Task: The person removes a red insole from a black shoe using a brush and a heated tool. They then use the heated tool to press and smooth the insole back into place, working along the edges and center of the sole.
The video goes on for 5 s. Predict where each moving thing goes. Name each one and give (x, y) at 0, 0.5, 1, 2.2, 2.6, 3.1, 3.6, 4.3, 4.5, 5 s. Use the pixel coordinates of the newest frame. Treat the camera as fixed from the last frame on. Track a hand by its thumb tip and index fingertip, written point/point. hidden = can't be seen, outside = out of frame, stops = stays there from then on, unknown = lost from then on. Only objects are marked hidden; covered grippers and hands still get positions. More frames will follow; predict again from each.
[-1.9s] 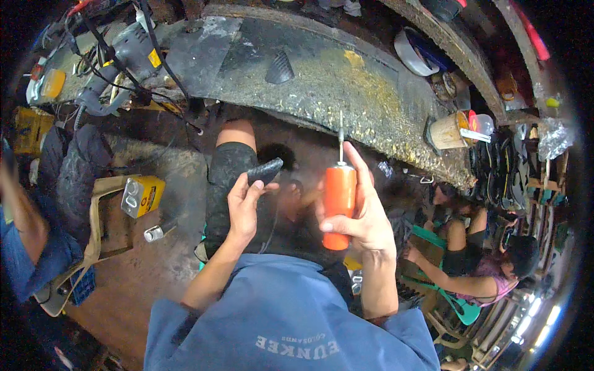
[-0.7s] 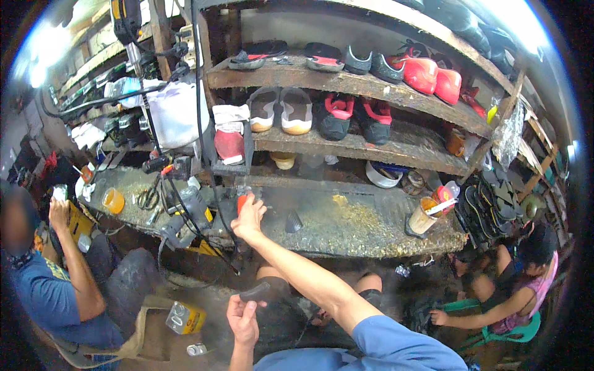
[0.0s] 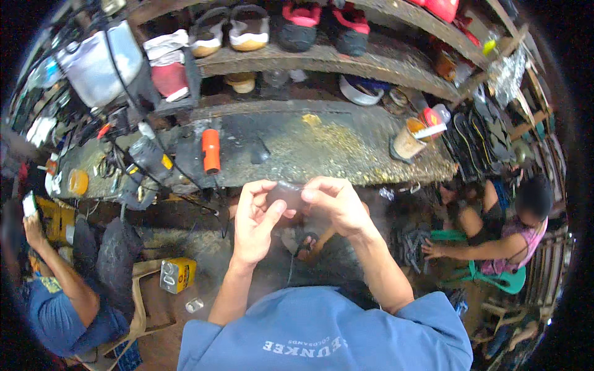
black rubber heel piece: (287, 195) (303, 205) (305, 212) (289, 222) (285, 216) (288, 222) (290, 234) (297, 234) stops
left hand: (282, 203)/(274, 183) (299, 206)/(300, 201) (300, 210)/(301, 204) (286, 220)/(277, 210) (273, 213)/(272, 205) (282, 226)/(270, 214) (283, 242)/(265, 226) (293, 240)/(274, 226) (297, 239)/(276, 227) (283, 232)/(277, 221)
right hand: (303, 196)/(303, 199) (317, 203)/(316, 212) (315, 211)/(315, 219) (308, 233)/(304, 237) (329, 216)/(324, 234) (311, 237)/(308, 232) (318, 241)/(313, 237) (323, 241)/(322, 239) (326, 237)/(327, 235) (320, 241)/(321, 239)

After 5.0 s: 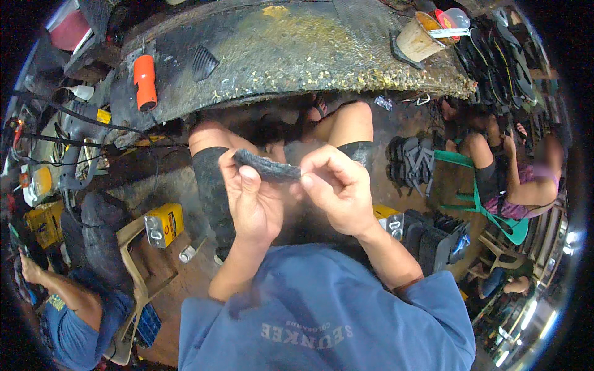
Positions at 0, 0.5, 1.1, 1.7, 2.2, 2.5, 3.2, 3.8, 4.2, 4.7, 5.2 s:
black rubber heel piece: (266, 167) (269, 168) (278, 174) (286, 174) (288, 173) (289, 175) (277, 165) (214, 162) (217, 176) (239, 150) (269, 118)
black rubber heel piece: (204, 63) (204, 63) (204, 63) (204, 63) (204, 63) (204, 63) (204, 63) (204, 63) (216, 54) (238, 39) (271, 93)
left hand: (244, 172)/(236, 154) (236, 167)/(250, 148) (252, 169)/(270, 146) (263, 164)/(277, 141) (263, 166)/(281, 143) (267, 167)/(282, 142) (279, 172)/(277, 149) (194, 164)/(193, 149) (230, 177)/(221, 165) (201, 157)/(193, 143) (269, 115)/(255, 104)
right hand: (299, 179)/(299, 175) (294, 187)/(293, 178) (292, 179)/(290, 181) (295, 184)/(297, 186) (299, 183)/(297, 187) (299, 185)/(300, 188) (291, 176)/(294, 175) (281, 161)/(296, 170) (223, 74)/(199, 64) (252, 50)/(248, 48) (280, 103)/(284, 84)

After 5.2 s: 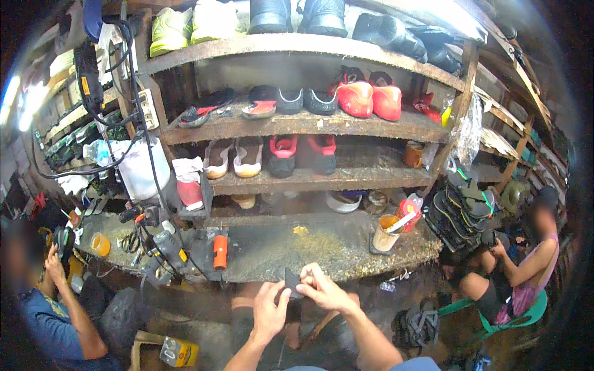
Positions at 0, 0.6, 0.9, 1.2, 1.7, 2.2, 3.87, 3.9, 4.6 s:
black rubber heel piece: (290, 293) (239, 96) hidden hidden hidden hidden hidden hidden hidden
black rubber heel piece: (292, 280) (243, 92) (244, 92) (245, 93) (246, 94) hidden hidden hidden hidden
black shoe sole with red insert: (261, 102) (261, 102) (261, 102) (261, 102) (261, 102) (261, 102) (290, 268) (291, 270) (295, 273)
left hand: (290, 291)/(283, 285) (234, 97)/(236, 88) (244, 100)/(232, 92) (260, 94)/(248, 91) (240, 92)/(237, 85) (262, 91)/(249, 95) (289, 314)/(282, 313) (290, 315)/(284, 314) (276, 283)/(302, 281)
right hand: (297, 286)/(300, 276) (308, 263)/(312, 261) (308, 265)/(311, 263) (307, 265)/(311, 265) (308, 265)/(313, 266) (308, 266)/(312, 266) (398, 231)/(405, 230) (400, 227)/(407, 226) (410, 214)/(415, 216)

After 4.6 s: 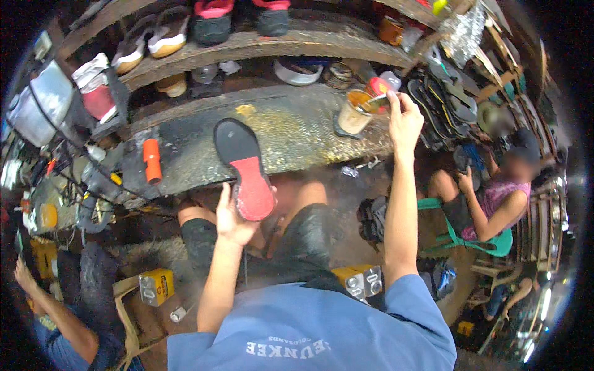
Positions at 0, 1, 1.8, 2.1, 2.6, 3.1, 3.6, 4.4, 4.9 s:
black shoe sole with red insert: (244, 167) (222, 159) (226, 172) (221, 172) (218, 171) (215, 169) (209, 170) (198, 175) (218, 170)
glue brush: (376, 101) (390, 129) (266, 203) (264, 212) (272, 230) (270, 221) (273, 219) (273, 233) (285, 213)
left hand: (224, 183)/(255, 174) (208, 176)/(247, 161) (210, 185)/(247, 165) (209, 184)/(245, 166) (202, 183)/(239, 163) (200, 183)/(242, 165) (190, 187)/(233, 163) (175, 197)/(213, 161) (200, 187)/(233, 170)
right hand: (388, 94)/(392, 98) (409, 124)/(401, 128) (289, 196)/(283, 191) (282, 213)/(281, 204) (288, 227)/(287, 222) (288, 217)/(285, 213) (287, 221)/(291, 214) (290, 227)/(288, 224) (310, 196)/(297, 202)

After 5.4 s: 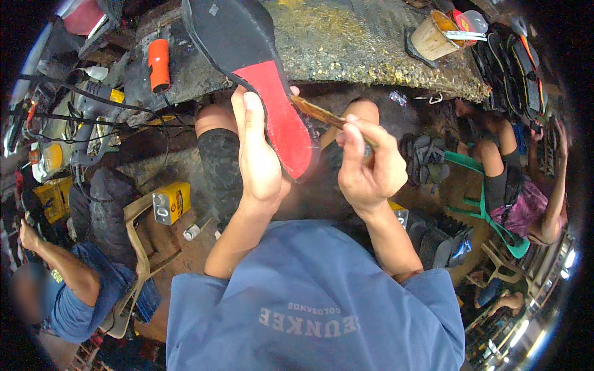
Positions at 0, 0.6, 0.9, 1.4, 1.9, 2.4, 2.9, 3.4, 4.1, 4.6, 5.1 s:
orange rotary tool: (159, 65) (159, 65) (159, 65) (159, 65) (159, 65) (159, 65) (159, 65) (154, 64) (164, 45) outside (380, 136)
black shoe sole with red insert: (257, 76) (257, 73) (265, 75) (279, 75) (286, 80) (268, 89) (258, 99) (270, 85) (271, 124) (285, 169) (248, 99)
glue brush: (327, 117) (327, 142) (324, 134) (334, 143) (347, 112) (466, 38) stops
left hand: (242, 96)/(266, 80) (241, 91)/(264, 73) (250, 91)/(275, 78) (262, 89)/(289, 78) (265, 96)/(289, 81) (246, 103)/(289, 94) (241, 113)/(282, 105) (259, 118)/(287, 110) (254, 127)/(290, 124) (252, 195)/(285, 180) (232, 116)/(268, 100)
right hand: (342, 125)/(348, 121) (337, 155)/(349, 147) (335, 158)/(346, 147) (343, 157)/(355, 145) (366, 127)/(375, 121) (477, 39)/(477, 41) (473, 42)/(474, 41) (153, 83)/(170, 42) (161, 45)/(159, 46) (327, 13)/outside (364, 165)/(380, 111)

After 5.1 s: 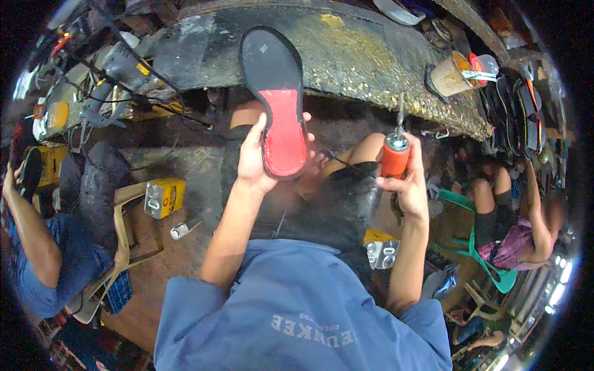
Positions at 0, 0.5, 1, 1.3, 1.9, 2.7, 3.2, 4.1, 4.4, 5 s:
orange rotary tool: (394, 158) (365, 171) (354, 175) (351, 178) (335, 188) (314, 179) (310, 178) (315, 173) (313, 175) (310, 178)
black shoe sole with red insert: (278, 100) (280, 100) (264, 98) (263, 101) (224, 91) (210, 130) (213, 137) (206, 129) (203, 125) (204, 124)
left hand: (259, 113)/(296, 106) (259, 113)/(298, 110) (245, 111)/(284, 99) (244, 112)/(286, 101) (217, 113)/(274, 90) (216, 153)/(248, 86) (224, 151)/(248, 86) (216, 148)/(245, 85) stops
right hand: (375, 183)/(396, 134) (349, 197)/(360, 158) (338, 199)/(349, 159) (335, 201)/(346, 161) (316, 193)/(331, 172) (288, 178)/(303, 156) (284, 177)/(299, 159) (290, 174)/(305, 156) (288, 176)/(303, 159) (283, 179)/(299, 161)

